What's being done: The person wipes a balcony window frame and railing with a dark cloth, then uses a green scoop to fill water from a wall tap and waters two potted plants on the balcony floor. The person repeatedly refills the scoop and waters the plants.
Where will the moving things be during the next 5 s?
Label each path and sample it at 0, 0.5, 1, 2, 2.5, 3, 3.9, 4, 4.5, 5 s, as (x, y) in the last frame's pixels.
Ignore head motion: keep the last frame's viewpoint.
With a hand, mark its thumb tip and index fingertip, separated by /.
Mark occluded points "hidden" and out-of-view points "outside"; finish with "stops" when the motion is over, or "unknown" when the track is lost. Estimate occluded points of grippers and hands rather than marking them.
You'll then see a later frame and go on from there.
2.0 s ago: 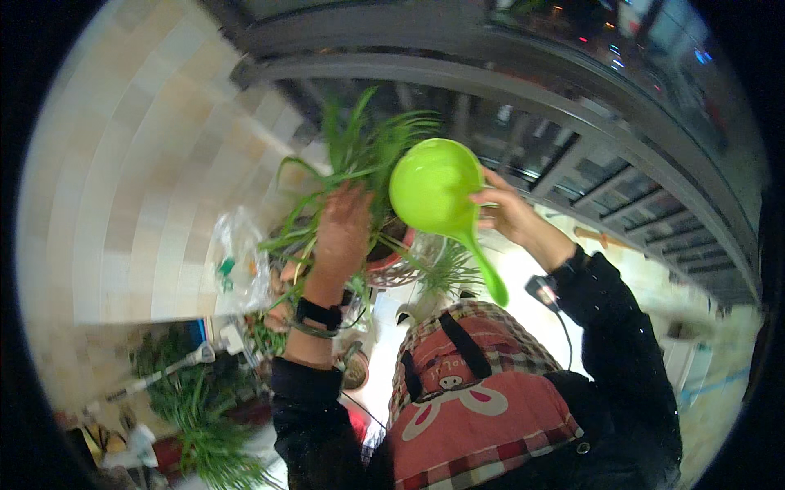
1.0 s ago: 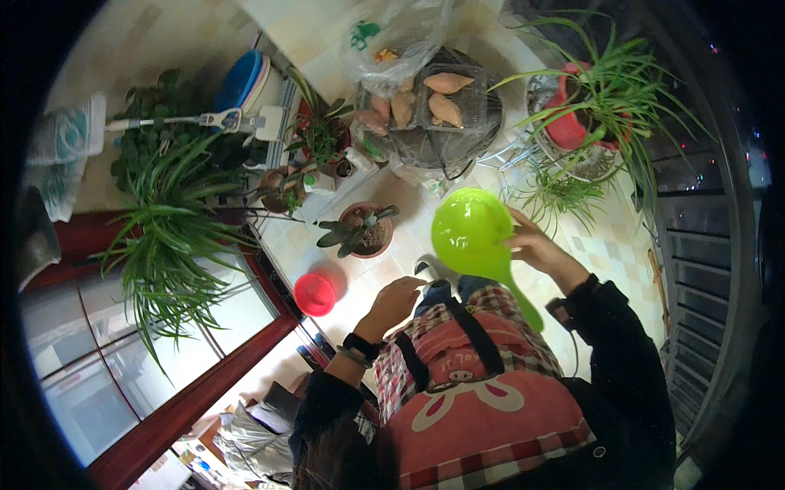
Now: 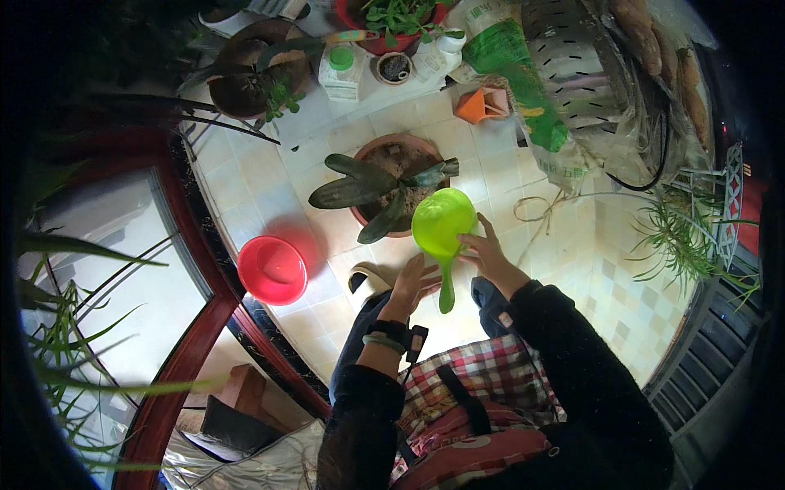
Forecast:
green plastic water scoop: (444, 225) (435, 224) (426, 224) (476, 257) (632, 315) (633, 409) (584, 466) (585, 466) (576, 481) outside
left hand: (421, 256)/(424, 255) (444, 256)/(444, 254) (416, 258)/(419, 257) (449, 302)/(445, 283) (568, 369)/(549, 331) (582, 429)/(596, 403) (578, 461)/(577, 456) (579, 460)/(577, 456) (579, 466)/(575, 464) (565, 478)/(562, 476)
right hand: (461, 241)/(475, 215) (454, 229)/(474, 215) (438, 233)/(463, 207) (494, 263)/(486, 258) (589, 347)/(559, 326) (608, 419)/(600, 407) (579, 463)/(575, 453) (579, 464)/(575, 453) (549, 484)/(548, 480) outside

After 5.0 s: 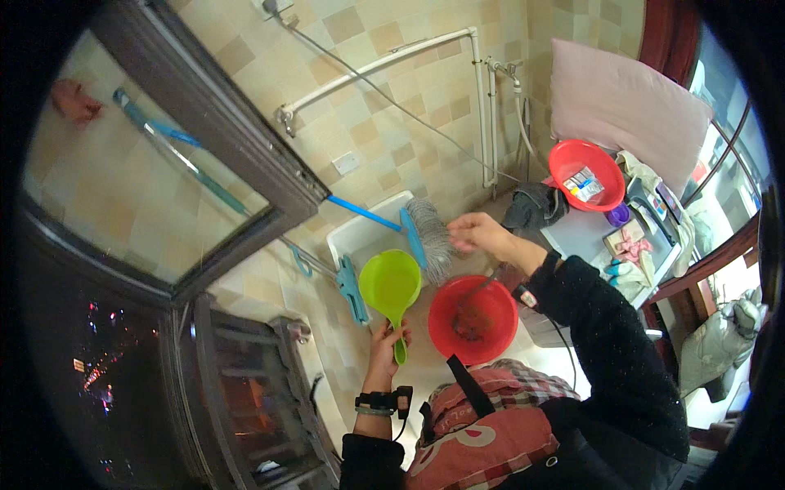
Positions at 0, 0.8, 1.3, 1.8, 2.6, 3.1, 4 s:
green plastic water scoop: (390, 284) (332, 190) (396, 196) (584, 156) hidden hidden (584, 164)
dark-framed glass window sash: (153, 165) (153, 165) (153, 165) (153, 165) (91, 135) (93, 128) (85, 126)
left hand: (400, 329)/(397, 315) (331, 239)/(339, 234) (407, 242)/(407, 229) (436, 253)/(439, 240) (44, 239)/(49, 220) unknown
right hand: (453, 234)/(448, 229) (358, 206)/(372, 196) (394, 238)/(404, 241) (571, 186)/(580, 191) (328, 209)/(322, 171) (325, 201)/(320, 176) (325, 224)/(319, 190)

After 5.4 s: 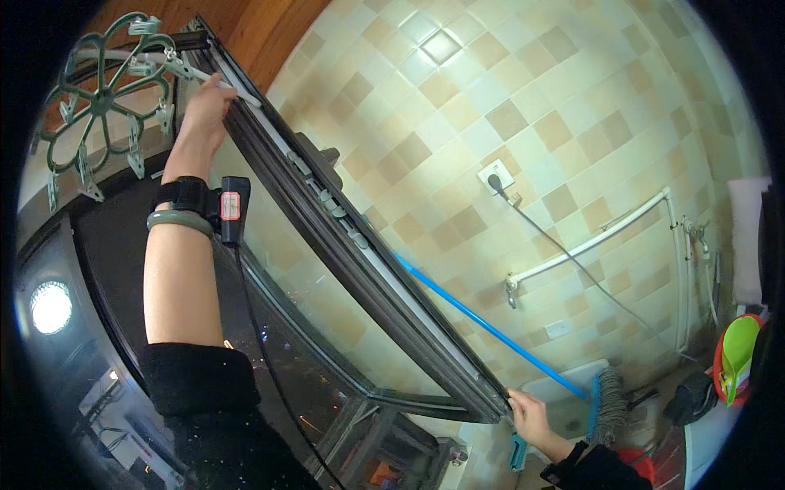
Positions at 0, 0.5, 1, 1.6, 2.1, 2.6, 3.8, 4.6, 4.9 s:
green plastic water scoop: (738, 349) (738, 349) (738, 349) (738, 349) (738, 349) (738, 349) (586, 357) (509, 339) (509, 335)
dark-framed glass window sash: (356, 263) (357, 269) (342, 282) (272, 362) (247, 382) (324, 387) stops
green flower-shaped clip hanger: (104, 98) (96, 105) (132, 29) (87, 115) hidden hidden hidden hidden hidden
white plastic hanger rod: (211, 80) (204, 48) (234, 11) (175, 83) hidden hidden hidden hidden hidden
left hand: (233, 91)/(222, 77) (220, 50)/(207, 38) (256, 15)/(239, 6) (186, 84)/(172, 73) (178, 188)/(196, 187) (401, 405)/(402, 389) (547, 418)/(559, 414) (508, 368)/(514, 370) (509, 362)/(515, 366)
right hand: (514, 401)/(509, 391) (514, 398)/(510, 389) (508, 411)/(505, 402) outside/(428, 485) outside (508, 489)/(503, 484) (597, 420)/(598, 406) (508, 294)/(505, 283) (515, 285)/(509, 280)

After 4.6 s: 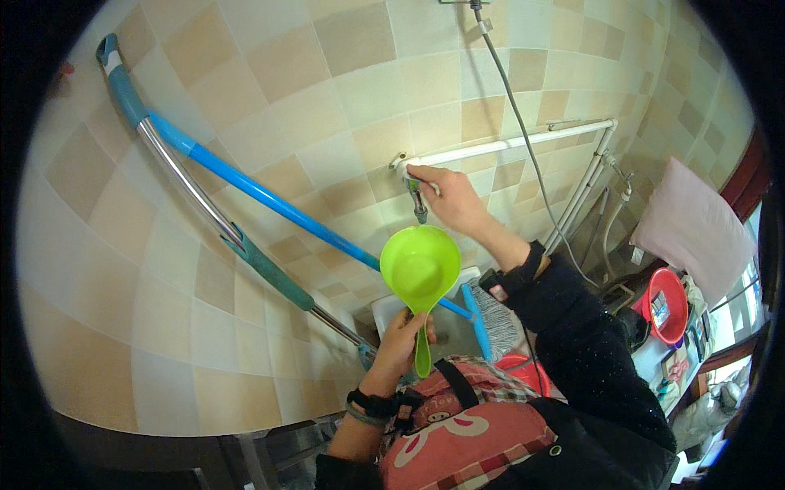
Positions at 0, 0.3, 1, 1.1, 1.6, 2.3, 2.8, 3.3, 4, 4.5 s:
green plastic water scoop: (421, 266) (425, 261) (425, 258) (427, 255) (433, 250) (431, 258) (431, 262) stops
left hand: (422, 312)/(428, 312) (423, 303)/(431, 307) (434, 297)/(439, 299) (437, 289)/(443, 292) (446, 280)/(449, 280) (436, 292)/(443, 294) (430, 296)/(436, 296) (427, 298)/(436, 295) stops
right hand: (420, 187)/(411, 167) (429, 172)/(418, 162) (454, 171)/(441, 155) (460, 168)/(447, 151) (461, 163)/(449, 141) (454, 186)/(439, 154) (454, 194)/(437, 158) (452, 194)/(436, 158) (447, 194)/(436, 159) (444, 193)/(437, 161)

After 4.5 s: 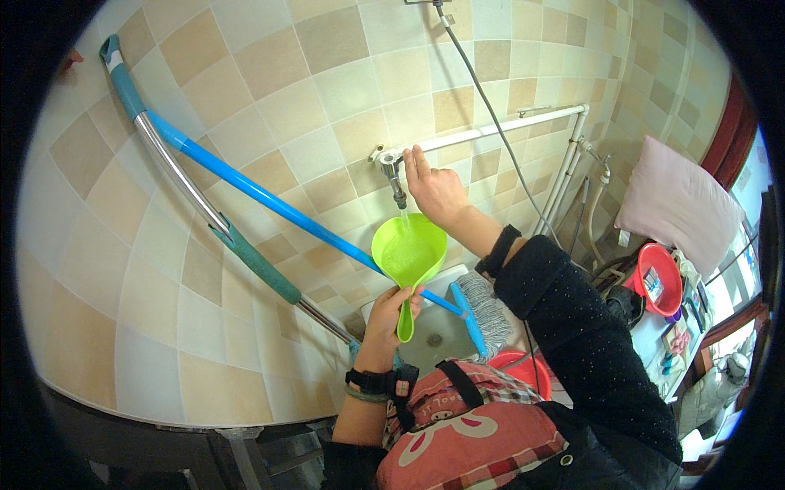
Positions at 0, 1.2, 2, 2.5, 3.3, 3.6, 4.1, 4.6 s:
right hand: (422, 181)/(413, 151) (427, 184)/(413, 150) (426, 182)/(412, 149) (423, 180)/(413, 151) (423, 181)/(413, 150) (424, 178)/(412, 151) (418, 183)/(416, 162) (413, 228)/(410, 187)

